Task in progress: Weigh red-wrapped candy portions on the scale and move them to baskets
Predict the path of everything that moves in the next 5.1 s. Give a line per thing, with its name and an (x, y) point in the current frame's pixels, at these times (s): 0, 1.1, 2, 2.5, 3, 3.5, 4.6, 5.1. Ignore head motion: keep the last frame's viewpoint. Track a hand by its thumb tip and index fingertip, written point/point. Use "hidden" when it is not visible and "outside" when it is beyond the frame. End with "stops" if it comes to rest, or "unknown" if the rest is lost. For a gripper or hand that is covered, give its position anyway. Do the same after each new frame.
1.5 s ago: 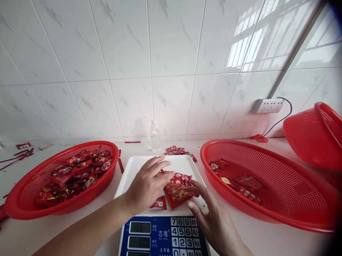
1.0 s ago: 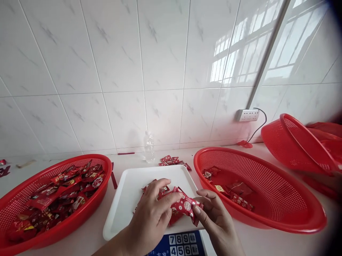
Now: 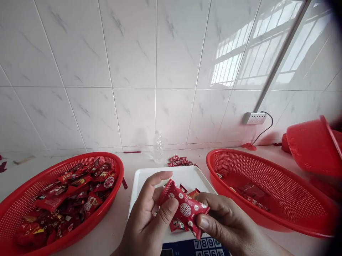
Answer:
red packet with cream back: hidden hidden hidden hidden hidden hidden (87, 194) (128, 199)
left hand: (173, 193)/(169, 174) (154, 189)/(138, 157) unknown
right hand: (194, 217)/(194, 231) (185, 159)/(185, 157) unknown

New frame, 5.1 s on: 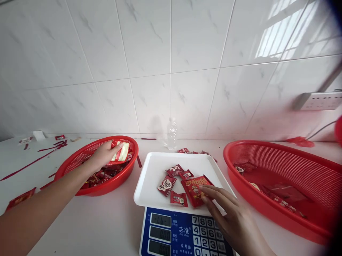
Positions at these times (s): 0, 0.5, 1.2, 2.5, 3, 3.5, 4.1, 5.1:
small red square candy: (178, 199) (178, 199) (178, 199) (187, 199) (190, 200) (234, 200) (285, 181) (285, 181)
dark red packet with white heart label: (166, 186) (166, 186) (179, 188) (183, 190) hidden hidden (179, 189) (179, 189)
small dark red candy: (186, 175) (186, 175) (186, 175) (186, 175) (186, 175) (186, 175) (188, 170) (228, 204)
red packet with cream back: (131, 166) (171, 176) (177, 180) (169, 172) stops
right hand: (208, 197)/(199, 192) (206, 197)/(202, 199) (201, 202)/(196, 192) (208, 197)/(200, 190) (207, 199)/(200, 191) (234, 200)/(227, 214) (234, 180)/(237, 169) (228, 203)/(232, 223)

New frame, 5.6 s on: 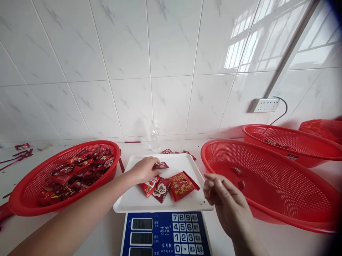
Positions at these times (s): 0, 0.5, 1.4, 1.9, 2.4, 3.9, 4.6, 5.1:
dark red packet with white heart label: (160, 190) (161, 190) (163, 189) (181, 191) (192, 202) (257, 176) stops
dark red candy with white label: (160, 166) (186, 185) (231, 181) (231, 181) (231, 181) (231, 181) hidden hidden
red packet with cream back: (149, 185) (149, 185) (149, 185) (149, 185) (149, 185) (180, 195) (212, 166) (227, 180)
left hand: (160, 170)/(161, 166) (186, 180)/(187, 186) (165, 191)/(171, 175) (184, 198)/(190, 171) (192, 205)/(194, 212) (165, 184)/(170, 177) (154, 185)/(157, 182) (156, 188)/(160, 188)
right hand: (217, 178)/(207, 175) (199, 185)/(198, 187) (202, 186)/(196, 179) (190, 196)/(189, 196) (202, 198)/(208, 216) (189, 196)/(188, 202) (220, 181)/(210, 186) (181, 207)/(176, 185)

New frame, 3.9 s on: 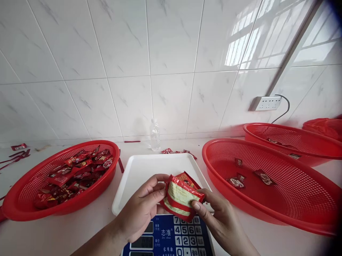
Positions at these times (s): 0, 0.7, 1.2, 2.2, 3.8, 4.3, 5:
large red packet with gold lettering: (186, 181) (186, 181) (178, 187) (177, 212) (261, 186) stops
red packet with cream back: (182, 198) (215, 167) (230, 182) stops
left hand: (166, 187)/(171, 180) (155, 188)/(158, 184) (157, 191)/(160, 191) (179, 217)/(183, 208) (102, 179)/(102, 176) (101, 184)/(106, 180) (86, 171)/(88, 166)
right hand: (192, 199)/(190, 205) (224, 183)/(213, 189) (182, 209)/(177, 187) (182, 213)/(185, 209) unknown

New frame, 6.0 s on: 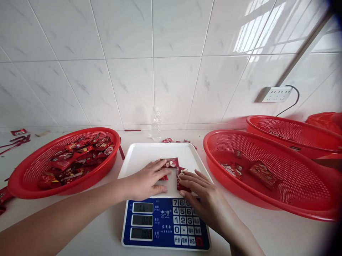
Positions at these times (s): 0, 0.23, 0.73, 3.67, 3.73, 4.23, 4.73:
dark brown-red candy: (182, 178) (180, 182) (183, 186) (177, 184) stops
left hand: (169, 188)/(173, 172) (168, 186)/(174, 170) (161, 161)/(162, 173) unknown
right hand: (182, 190)/(176, 183) (179, 199)/(173, 187) (190, 187)/(181, 176) (179, 197)/(172, 184) stops

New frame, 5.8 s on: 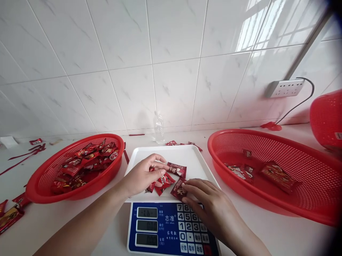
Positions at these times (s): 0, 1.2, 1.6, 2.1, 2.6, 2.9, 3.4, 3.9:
dark brown-red candy: (180, 189) (180, 189) (180, 189) (180, 189) (183, 183) (185, 180) stops
red and white patterned candy: (154, 176) (150, 171) (180, 202) (174, 210) (161, 195) (164, 193) (167, 188) (172, 186)
left hand: (168, 170)/(166, 165) (160, 162)/(162, 160) (185, 204)/(189, 197) (177, 221)/(172, 209) (156, 185)/(157, 182) (169, 198)/(166, 185) (166, 191)/(168, 185) (174, 200)/(172, 183)
right hand: (187, 194)/(181, 188) (191, 189)/(182, 183) (184, 215)/(178, 199) (183, 220)/(175, 212) (180, 201)/(174, 195) (185, 195)/(179, 190) (179, 202)/(173, 191) (186, 193)/(180, 184)

